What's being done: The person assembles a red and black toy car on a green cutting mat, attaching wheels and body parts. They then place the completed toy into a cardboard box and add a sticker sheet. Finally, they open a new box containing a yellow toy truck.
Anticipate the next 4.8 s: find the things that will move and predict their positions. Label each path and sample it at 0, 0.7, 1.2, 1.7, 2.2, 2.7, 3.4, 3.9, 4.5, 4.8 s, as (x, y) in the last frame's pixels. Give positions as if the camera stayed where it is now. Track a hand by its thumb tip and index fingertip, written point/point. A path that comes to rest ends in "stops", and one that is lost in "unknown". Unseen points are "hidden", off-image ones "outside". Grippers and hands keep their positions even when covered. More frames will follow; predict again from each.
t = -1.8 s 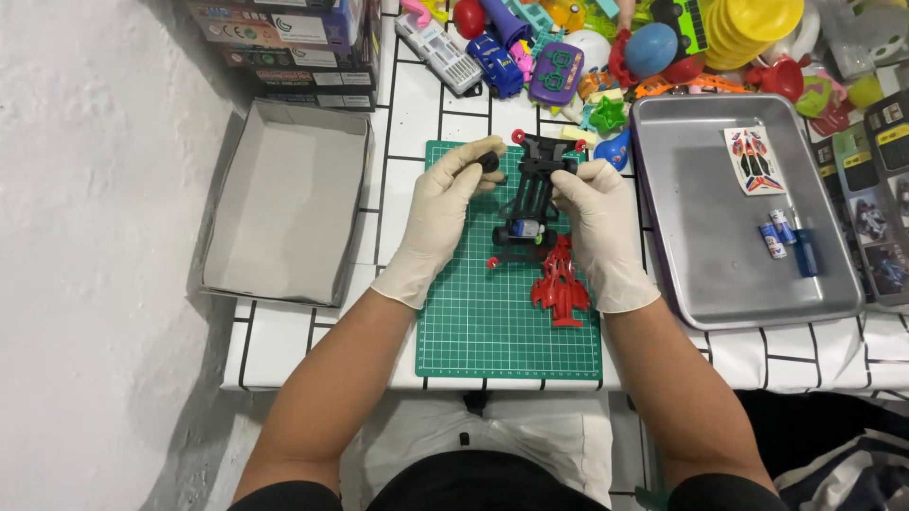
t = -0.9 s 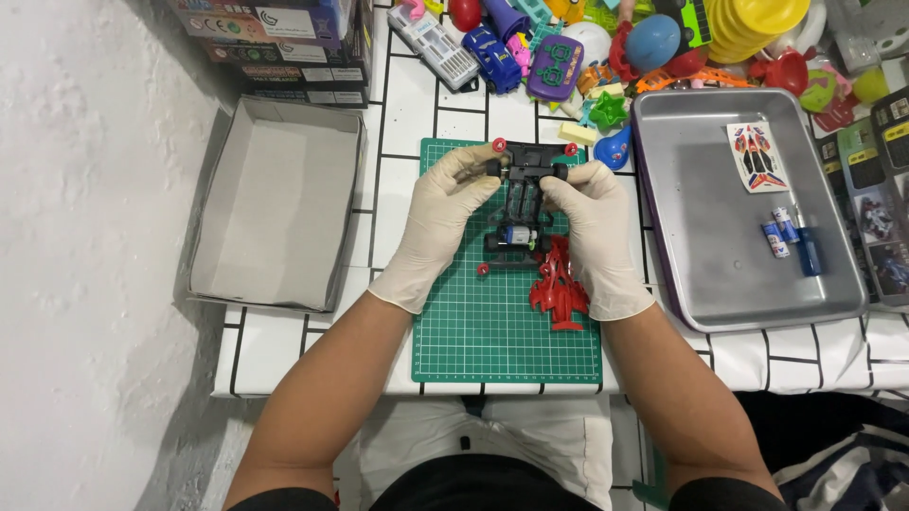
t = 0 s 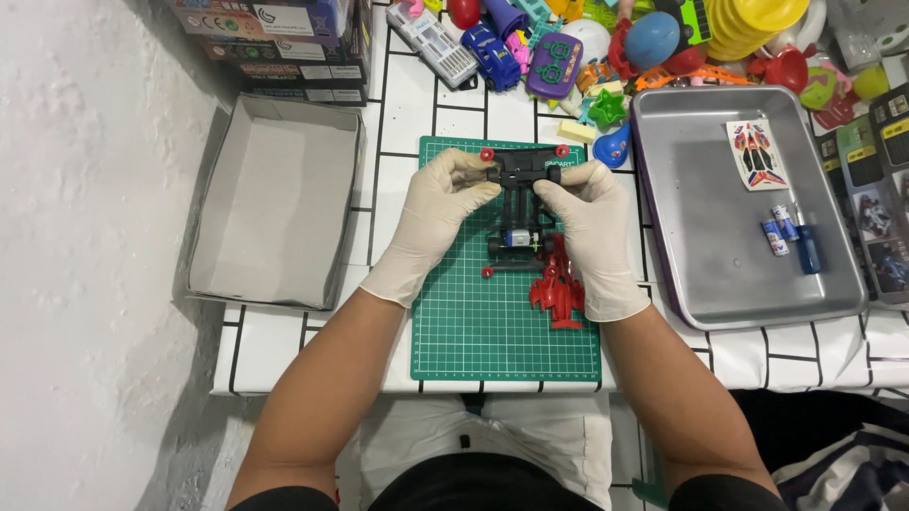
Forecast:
black toy car chassis: (521, 207) (495, 228) (490, 239) stops
small black wheel: (494, 175) (472, 193) (470, 204) stops
thin black plastic bar: hidden hidden (486, 176) (491, 169) (502, 185) (492, 217) (491, 227) stops
left hand: (503, 187)/(488, 163) (478, 202)/(469, 185) (459, 178)/(464, 166) (474, 173)/(486, 169) (490, 190)/(503, 173) (487, 206)/(492, 199) (488, 221)/(491, 205) (490, 225)/(493, 204) stops
right hand: (532, 184)/(555, 179) (521, 206)/(529, 203) (532, 195)/(520, 175) (524, 192)/(498, 174) (518, 184)/(517, 174) (505, 234)/(505, 218) (506, 234)/(505, 220) (508, 231)/(501, 217) (511, 227)/(503, 217) (515, 227)/(504, 213)

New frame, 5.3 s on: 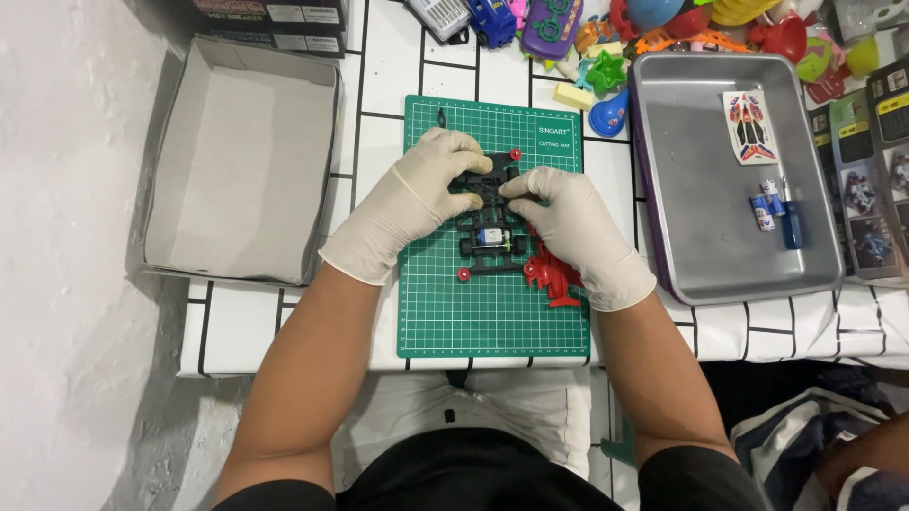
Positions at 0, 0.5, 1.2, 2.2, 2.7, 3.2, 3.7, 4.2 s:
black toy car chassis: (490, 214) (492, 212) (491, 209) (495, 199) (494, 208) (494, 218) (496, 223) (510, 216)
red toy car body shell: (551, 273) (551, 273) (551, 273) (551, 273) (554, 264) (567, 227) (504, 222) (514, 214)
left hand: (483, 205)/(485, 178) (485, 204)/(485, 176) (455, 146)/(474, 122) (481, 166)/(490, 129) (485, 197)/(496, 153) (488, 207)/(500, 148) (493, 216)/(510, 117) (493, 211)/(522, 112)
right hand: (514, 204)/(502, 190) (519, 201)/(500, 187) (501, 205)/(497, 193) (548, 309)/(560, 213) (547, 322)/(540, 222) (569, 275)/(560, 222) (511, 272)/(503, 231) (515, 264)/(521, 217)

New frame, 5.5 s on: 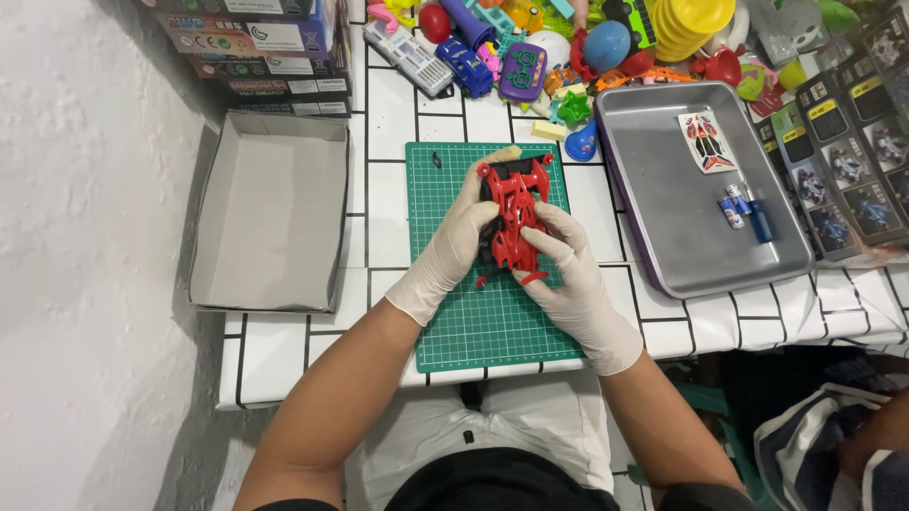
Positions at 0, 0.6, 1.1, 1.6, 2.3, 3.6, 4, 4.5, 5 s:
black toy car chassis: (508, 221) (510, 221) (510, 221) (509, 215) (468, 187) (468, 186) (453, 168) (411, 143) (414, 148)
red toy car body shell: (514, 217) (514, 217) (515, 218) (516, 207) (466, 173) (466, 172) (450, 155) (404, 128) (407, 133)
small black wheel: hidden hidden hidden hidden (436, 154) (438, 150) (418, 140) (368, 128) (371, 133)
left hand: (502, 225)/(519, 160) (498, 219)/(515, 159) (501, 220)/(519, 163) (516, 215)/(511, 147) (467, 160)/(454, 132) (486, 178)/(463, 142) (469, 164)/(447, 127) (424, 133)/(391, 101) (428, 130)/(395, 104)
right hand: (514, 264)/(527, 224) (511, 265)/(524, 227) (510, 265)/(524, 226) (509, 256)/(524, 211) (487, 222)/(480, 169) (490, 222)/(481, 177) (493, 189)/(490, 151) (454, 177)/(455, 166) (459, 203)/(456, 199)

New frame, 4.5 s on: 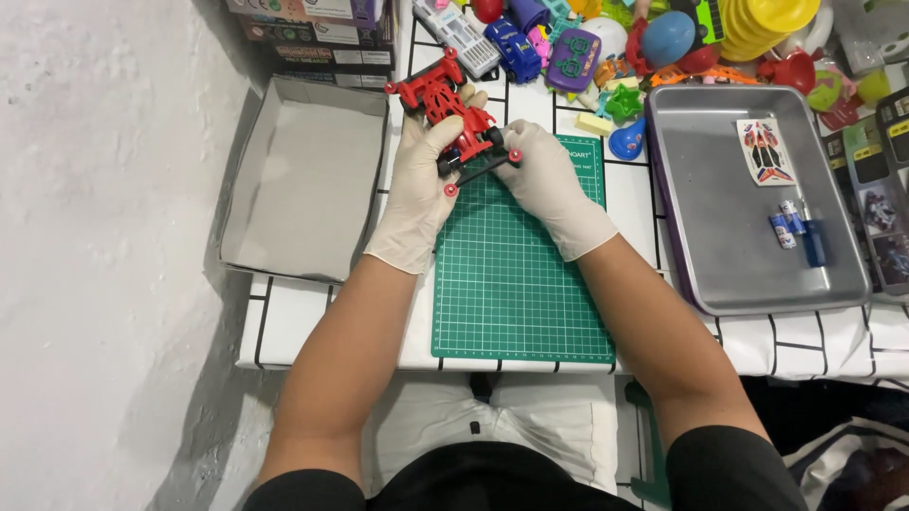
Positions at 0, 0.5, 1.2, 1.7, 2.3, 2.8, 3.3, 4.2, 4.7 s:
black toy car chassis: (453, 125) (455, 130) (479, 145) (483, 158) (487, 167) stops
red toy car body shell: (447, 109) (449, 115) (472, 132) (478, 145) (482, 154) stops
small black wheel: (411, 106) (413, 111) (438, 125) (444, 135) (452, 147) stops
left hand: (467, 116)/(437, 80) (471, 114)/(440, 83) (493, 134)/(471, 110) (501, 137)/(482, 118) (506, 145)/(490, 131) (507, 144)/(491, 133) (510, 145)/(492, 132) (507, 151)/(493, 141) (513, 147)/(497, 132)
right hand: (491, 165)/(494, 153) (493, 193)/(491, 187) (502, 190)/(505, 193) (507, 197)/(501, 205) (511, 193)/(517, 198) (512, 191)/(503, 193) (511, 190)/(498, 193) (507, 194)/(495, 193) (515, 189)/(495, 195)

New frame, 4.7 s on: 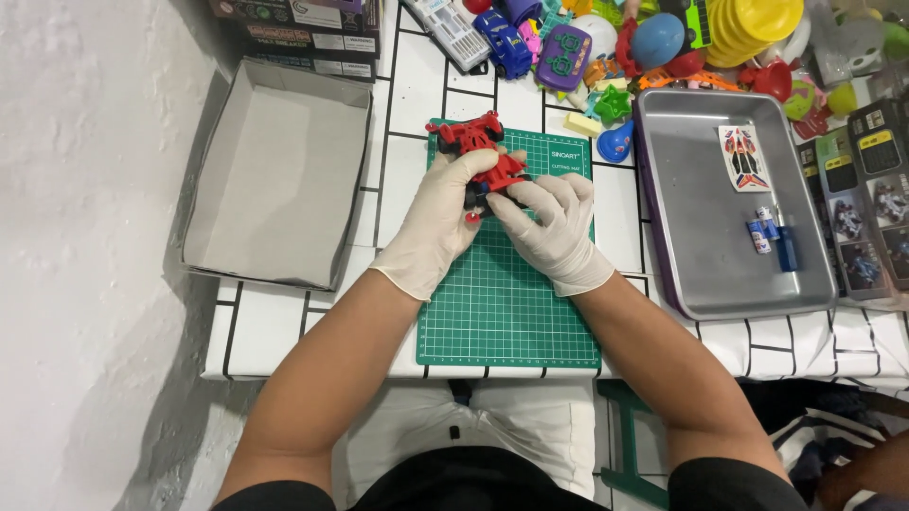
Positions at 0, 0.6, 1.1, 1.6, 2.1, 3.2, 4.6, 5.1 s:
black toy car chassis: (481, 168) (487, 163) (482, 159) (482, 160) (483, 161) (502, 167) (524, 192) (522, 195)
red toy car body shell: (479, 153) (484, 147) (478, 144) (481, 146) (482, 148) (503, 155) (527, 179) (524, 185)
small black wheel: (446, 145) (448, 140) (444, 135) (449, 133) (448, 134) (473, 125) hidden hidden
left hand: (508, 149)/(490, 132) (507, 143)/(485, 123) (499, 146)/(483, 117) (497, 151)/(482, 120) (499, 153)/(482, 121) (523, 172)/(496, 121) (515, 199)/(500, 162) (525, 207)/(508, 170)
right hand: (507, 193)/(488, 199) (514, 187)/(495, 198) (513, 207)/(517, 197) (509, 204)/(503, 202) (512, 205)/(508, 200) (533, 218)/(538, 141) (528, 233)/(541, 185) (530, 249)/(541, 186)

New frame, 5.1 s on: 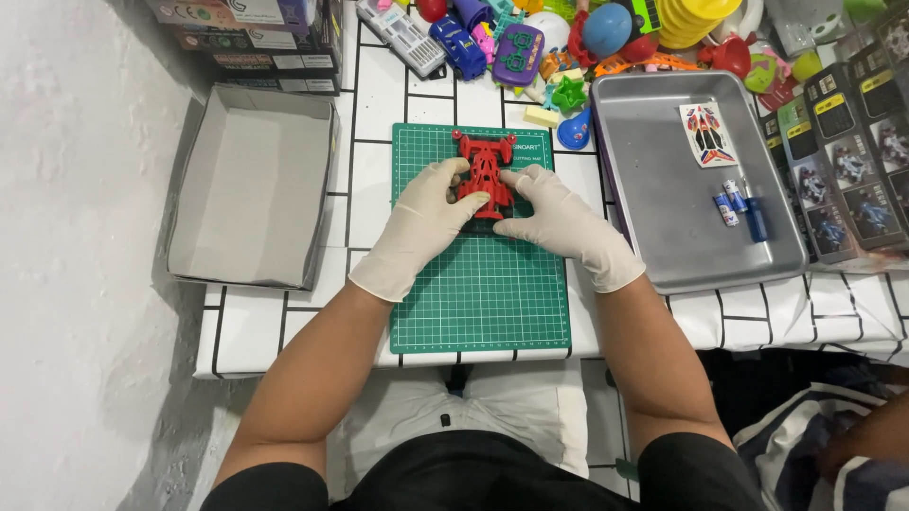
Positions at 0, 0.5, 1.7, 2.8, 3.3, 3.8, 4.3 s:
shallow gray cardboard box: (253, 187) (253, 187) (253, 187) (260, 188) (311, 211) (323, 217) (323, 217)
left hand: (484, 196)/(467, 163) (485, 199)/(469, 168) (478, 225)/(469, 170) (354, 235)/(313, 176) (386, 253)/(373, 189) (443, 252)/(426, 170) (464, 243)/(453, 184)

